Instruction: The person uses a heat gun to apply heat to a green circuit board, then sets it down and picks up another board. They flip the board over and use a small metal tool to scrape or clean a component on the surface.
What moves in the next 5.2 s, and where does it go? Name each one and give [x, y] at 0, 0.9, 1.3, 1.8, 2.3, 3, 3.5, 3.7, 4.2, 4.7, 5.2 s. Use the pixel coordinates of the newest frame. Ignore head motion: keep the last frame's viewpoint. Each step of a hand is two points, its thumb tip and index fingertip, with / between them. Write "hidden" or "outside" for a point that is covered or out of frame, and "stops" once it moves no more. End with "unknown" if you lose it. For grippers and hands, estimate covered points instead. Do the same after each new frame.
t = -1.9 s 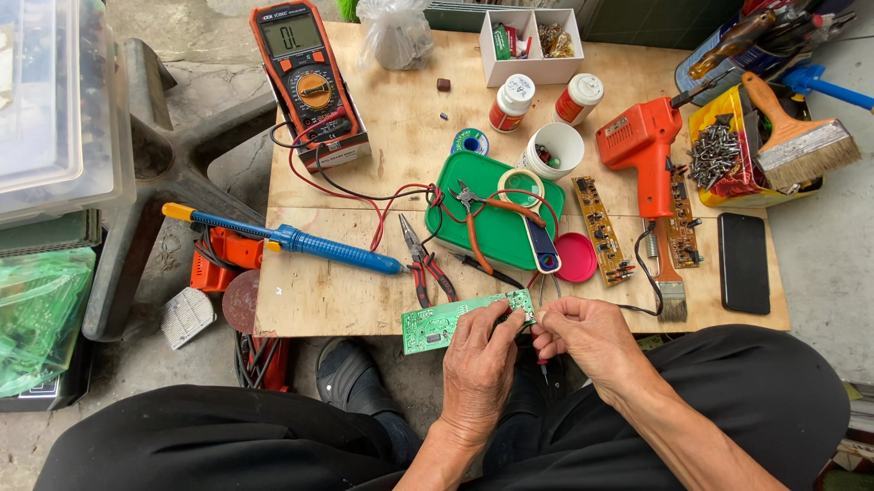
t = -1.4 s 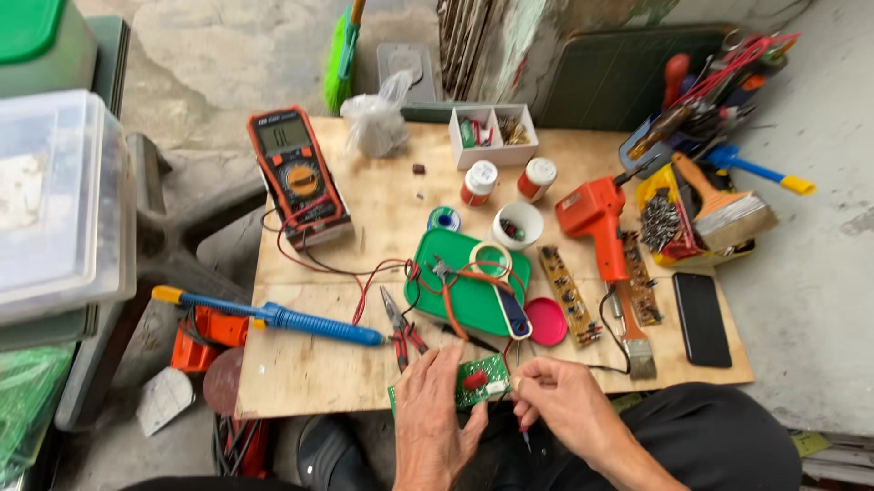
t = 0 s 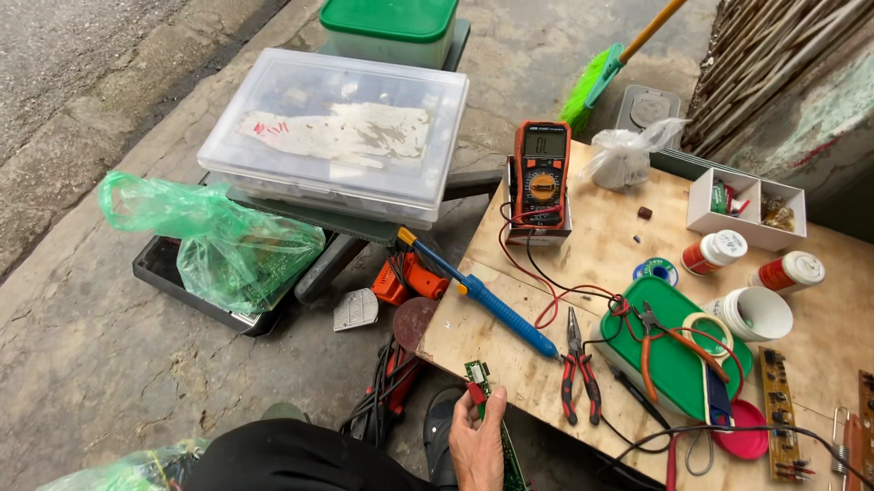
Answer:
green circuit board with tan reverse side: [497, 431] [465, 438] [470, 438] [469, 437] [469, 436] [468, 436] [463, 435] [462, 436] [457, 435] [443, 415] [454, 378]
orange soldering heat gun: hidden [552, 373] [550, 369] [547, 370] [549, 370] [546, 372] [524, 363] [523, 361] [499, 354] [519, 357] [625, 378]
left hand: [502, 387]/[473, 388] [452, 389]/[443, 396] [460, 390]/[455, 394] [459, 390]/[457, 393] [458, 390]/[457, 393] [458, 389]/[455, 392] [453, 389]/[450, 392] [453, 390]/[450, 393] [447, 390]/[444, 393] [455, 385]/[422, 374] [491, 370]/[464, 332]
right hand: [870, 326]/[847, 311] [524, 398]/[537, 432] [523, 396]/[534, 422] [520, 397]/[530, 422] [521, 396]/[529, 414] [519, 398]/[528, 418] [498, 390]/[504, 408] [497, 386]/[504, 403] [477, 383]/[488, 405] [490, 382]/[494, 397] [578, 395]/[576, 415]

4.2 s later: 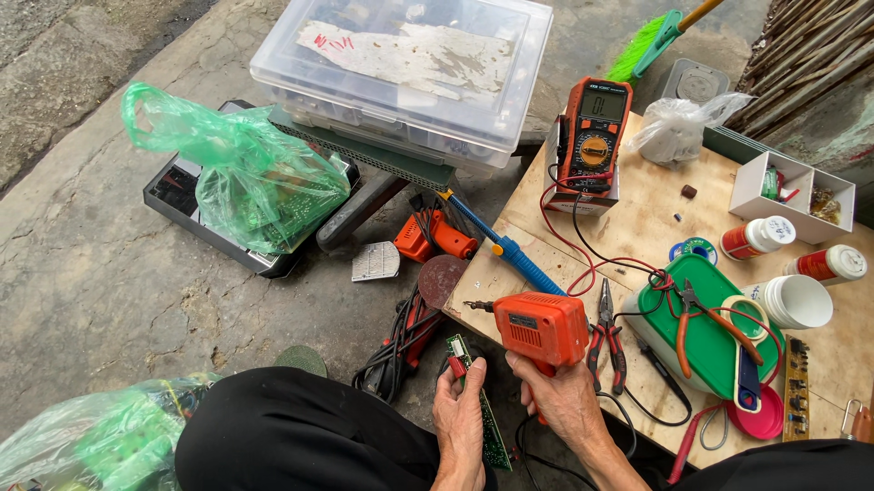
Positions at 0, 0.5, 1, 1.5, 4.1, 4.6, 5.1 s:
green circuit board with tan reverse side: [482, 405] [472, 385] [488, 349] [506, 355] hidden hidden [585, 341]
orange soldering heat gun: [542, 330] [565, 336] [676, 369] [689, 400] outside outside outside
left hand: [477, 360]/[469, 362] [488, 356]/[450, 342] [526, 345]/[503, 304] [545, 351]/[534, 322] unknown
right hand: [510, 357]/[520, 380] [527, 357]/[529, 372] [622, 380]/[615, 398] [634, 411]/[621, 428] outside outside outside

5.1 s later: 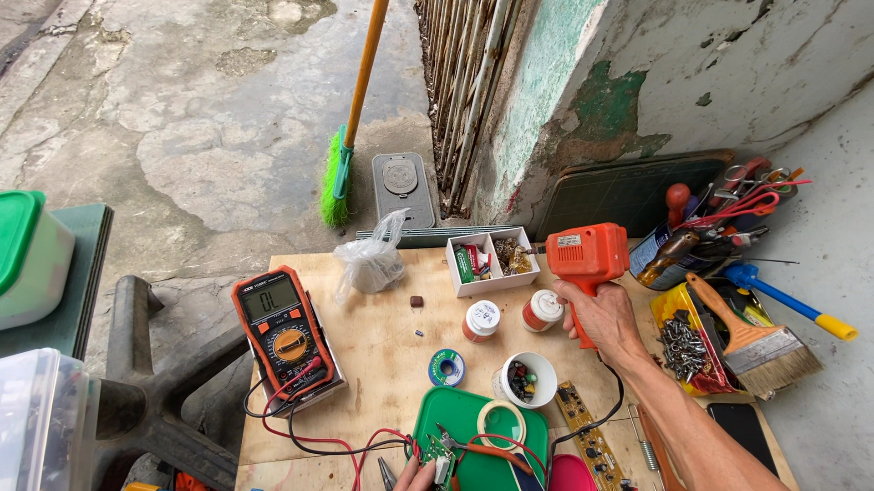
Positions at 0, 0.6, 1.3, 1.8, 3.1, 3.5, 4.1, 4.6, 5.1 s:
green circuit board with tan reverse side: [430, 475] outside outside outside outside outside outside outside outside
orange soldering heat gun: [587, 255] [665, 419] outside outside outside outside outside outside outside
left hand: [456, 483]/[433, 454] outside/[414, 485] outside outside outside outside outside outside outside
right hand: [559, 284]/[558, 301] [613, 456]/[597, 438] outside/[556, 480] outside outside outside outside/[534, 488] outside outside

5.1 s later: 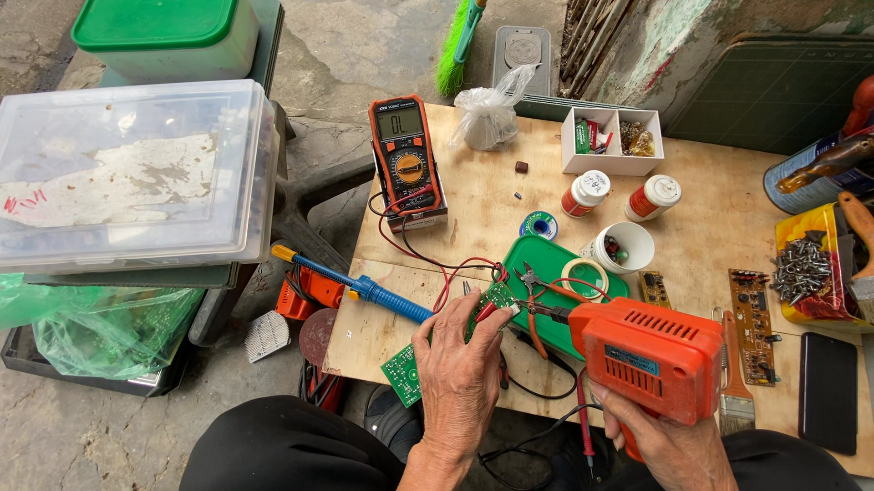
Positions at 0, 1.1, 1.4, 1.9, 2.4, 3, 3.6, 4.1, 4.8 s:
green circuit board with tan reverse side: [451, 342] [448, 344] [440, 345] [434, 346] stops
orange soldering heat gun: [646, 361] [644, 359] [646, 357] [640, 363] [631, 362] stops
left hand: [494, 331]/[509, 310] [488, 331]/[506, 312] [482, 333]/[497, 310] [479, 336]/[477, 310] [480, 338]/[479, 310] [472, 340]/[481, 313] [469, 340]/[482, 312] [468, 341]/[483, 313] [476, 339]/[482, 312]
right hand: [601, 387]/[604, 411] [598, 383]/[602, 408] [599, 383]/[595, 400] [587, 389]/[594, 423] [584, 392]/[591, 418] [582, 387]/[589, 412] [584, 393]/[591, 419] stops

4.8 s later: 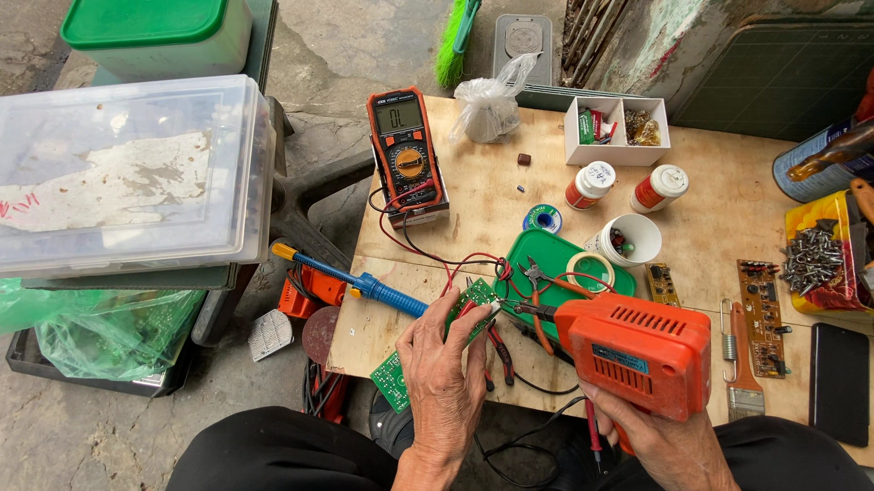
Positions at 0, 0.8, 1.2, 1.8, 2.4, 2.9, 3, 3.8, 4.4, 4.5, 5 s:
green circuit board with tan reverse side: [436, 344] [437, 343] [437, 344] [444, 345] [457, 340] [472, 337] [473, 337] [460, 342] [470, 338] [475, 341] [498, 359]
orange soldering heat gun: [635, 356] [632, 357] [632, 357] [646, 356] [661, 352] [669, 352] [668, 351] [668, 349] [676, 344] stops
left hand: [480, 336]/[486, 309] [485, 333]/[485, 308] [485, 333]/[485, 308] [486, 333]/[479, 305] [492, 339]/[486, 310] [502, 344]/[493, 315] [502, 344]/[493, 315] [502, 342]/[503, 317] [501, 336]/[492, 306] [487, 328]/[475, 295] [468, 316]/[473, 285]
right hand: [592, 390]/[598, 411] [592, 394]/[594, 407] [589, 391]/[600, 416] [595, 387]/[598, 408] [603, 374]/[596, 392] [610, 373]/[605, 388] [609, 373]/[604, 387] [606, 368]/[608, 396] [610, 362]/[610, 388] stops

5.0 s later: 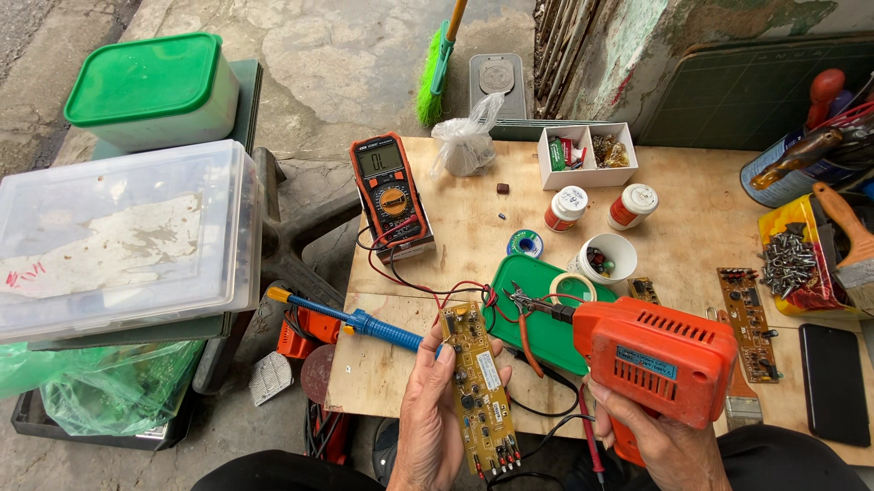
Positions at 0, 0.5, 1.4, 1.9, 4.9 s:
green circuit board with tan reverse side: [481, 391] [493, 396] [489, 395] [482, 387] [468, 227]
orange soldering heat gun: [654, 361] [660, 361] [664, 362] [752, 226] [721, 243]
left hand: [448, 351]/[453, 319] [463, 356]/[472, 328] [441, 351]/[465, 327] [465, 347]/[465, 331] [500, 213]/[475, 188]
right hand: [596, 385]/[595, 409] [598, 382]/[604, 417] [709, 367]/[669, 340] [740, 266]/[774, 271] unknown

